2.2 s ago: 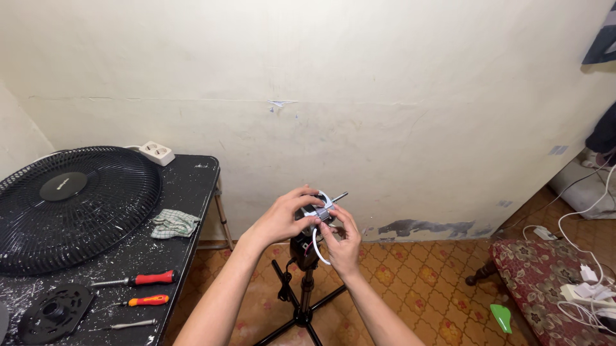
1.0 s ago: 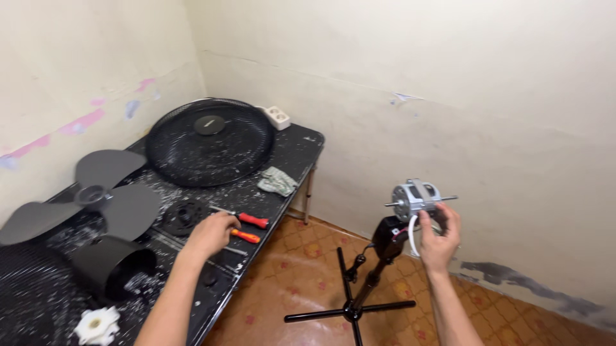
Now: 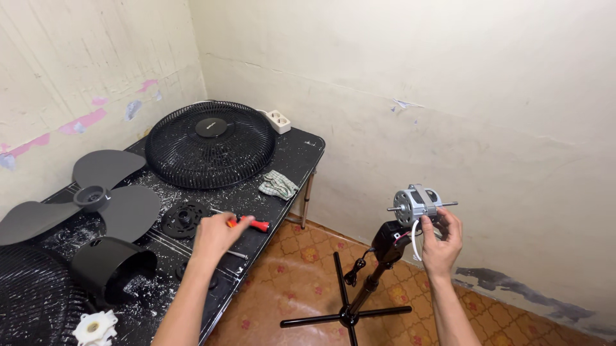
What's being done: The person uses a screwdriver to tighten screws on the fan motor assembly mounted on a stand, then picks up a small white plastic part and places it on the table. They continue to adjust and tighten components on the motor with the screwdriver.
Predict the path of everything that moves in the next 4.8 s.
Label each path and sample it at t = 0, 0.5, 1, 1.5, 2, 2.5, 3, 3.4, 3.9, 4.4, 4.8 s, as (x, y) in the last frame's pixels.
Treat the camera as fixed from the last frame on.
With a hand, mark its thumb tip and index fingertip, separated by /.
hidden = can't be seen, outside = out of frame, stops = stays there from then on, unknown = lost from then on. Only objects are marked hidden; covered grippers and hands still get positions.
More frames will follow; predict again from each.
red and orange screwdriver: (232, 223) (321, 200) (395, 209) stops
left hand: (248, 220)/(233, 224) (317, 210)/(322, 191) (392, 214)/(400, 201) (392, 214)/(399, 201) (394, 213)/(399, 202) (392, 214)/(398, 202) (394, 215)/(397, 204) (395, 215)/(398, 205) (394, 213)/(387, 206) (396, 217)/(389, 211) (392, 216)/(403, 197)

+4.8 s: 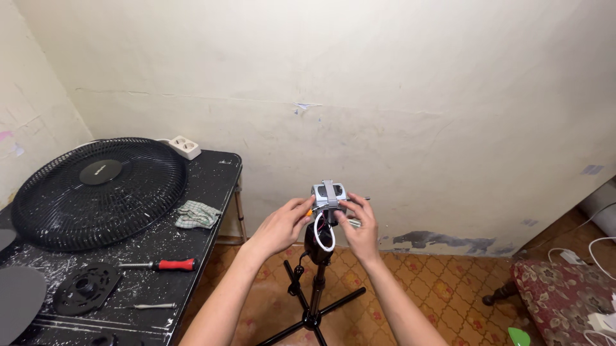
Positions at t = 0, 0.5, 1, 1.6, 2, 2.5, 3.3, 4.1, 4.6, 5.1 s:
red and orange screwdriver: (309, 212) (310, 209) (311, 211) (322, 207) (324, 213) (325, 215) (321, 213) (305, 210) hidden hidden
left hand: (308, 218)/(314, 197) (310, 215)/(319, 190) (311, 217)/(315, 202) (328, 212)/(325, 200) (329, 219)/(328, 203) (330, 222)/(329, 204) (324, 215)/(324, 206) (320, 216)/(315, 197) (313, 222)/(316, 206) (311, 221)/(317, 206)

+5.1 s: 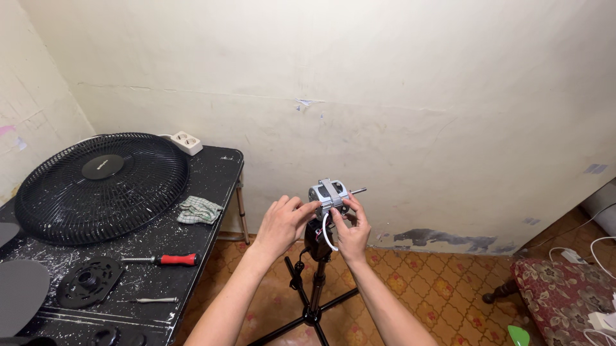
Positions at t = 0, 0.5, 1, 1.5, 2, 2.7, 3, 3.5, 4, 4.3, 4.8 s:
left hand: (313, 217)/(319, 202) (315, 216)/(321, 202) (315, 209)/(309, 205) (315, 211)/(308, 210) (315, 212)/(305, 214) (315, 209)/(306, 208) (316, 213)/(308, 208) (317, 211)/(311, 209) (319, 210)/(312, 212) (319, 217)/(310, 211) (317, 214)/(307, 216)
right hand: (334, 210)/(342, 200) (335, 210)/(342, 200) (335, 210)/(343, 199) (335, 210)/(342, 198) (334, 210)/(343, 198) (335, 211)/(343, 199) (335, 210)/(344, 199) (337, 213)/(345, 200) (357, 223)/(348, 202) stops

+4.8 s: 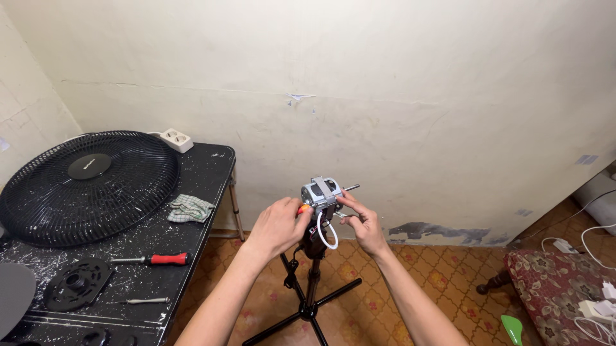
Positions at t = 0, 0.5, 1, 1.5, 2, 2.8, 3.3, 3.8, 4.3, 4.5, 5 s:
right hand: (350, 218)/(337, 198) (348, 220)/(337, 198) (349, 220)/(336, 198) (346, 227)/(334, 198) (351, 226)/(335, 200) (342, 216)/(335, 199) (337, 201)/(334, 198) (337, 198)/(333, 197) (337, 199)/(335, 198) (337, 200)/(336, 199) (337, 214)/(334, 198)

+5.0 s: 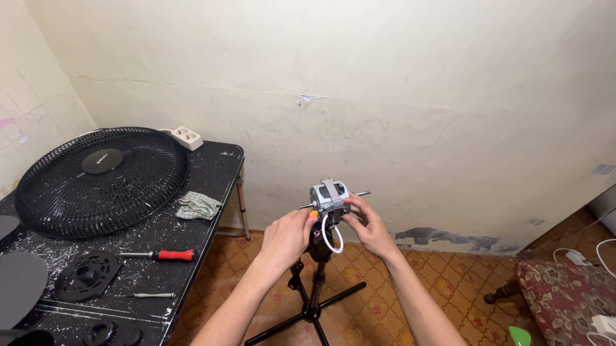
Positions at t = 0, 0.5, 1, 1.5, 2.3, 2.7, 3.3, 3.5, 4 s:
left hand: (313, 218)/(309, 212) (317, 215)/(311, 212) (304, 210)/(300, 212) (305, 210)/(304, 203) (305, 208)/(299, 208) (308, 216)/(305, 205) (314, 217)/(309, 224) (312, 218)/(301, 219) (312, 222)/(304, 219)
right hand: (345, 216)/(343, 200) (349, 232)/(344, 168) (320, 220)/(325, 174) (333, 229)/(323, 176) (340, 208)/(328, 180) (341, 210)/(329, 182) (343, 214)/(326, 188) stops

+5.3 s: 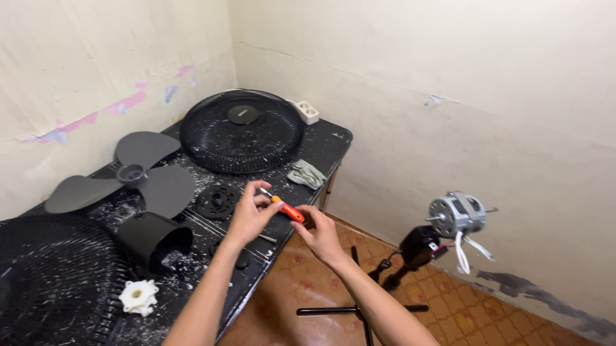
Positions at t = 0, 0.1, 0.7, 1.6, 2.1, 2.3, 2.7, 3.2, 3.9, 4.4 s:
red and orange screwdriver: (284, 207) (283, 207) (275, 218) stops
silver fan motor with black stand: (457, 215) (457, 215) (457, 215) (457, 215) (448, 210) (452, 212) (463, 208) (451, 210) (445, 200) (439, 216)
left hand: (279, 203)/(269, 187) (276, 204)/(267, 189) (258, 208)/(258, 207) (298, 205)/(298, 197) (419, 270)/(403, 218) (424, 253)/(411, 225) (436, 251)/(418, 230) (439, 262)/(412, 227) (449, 248)/(422, 222) (429, 268)/(420, 226)
right hand: (293, 223)/(297, 209) (290, 221)/(294, 208) (282, 230)/(288, 221) (342, 231)/(342, 219) (437, 217)/(469, 192) (449, 221)/(472, 192) (467, 218)/(480, 186) (463, 221)/(463, 186) (462, 211)/(462, 178) (496, 256)/(493, 255)

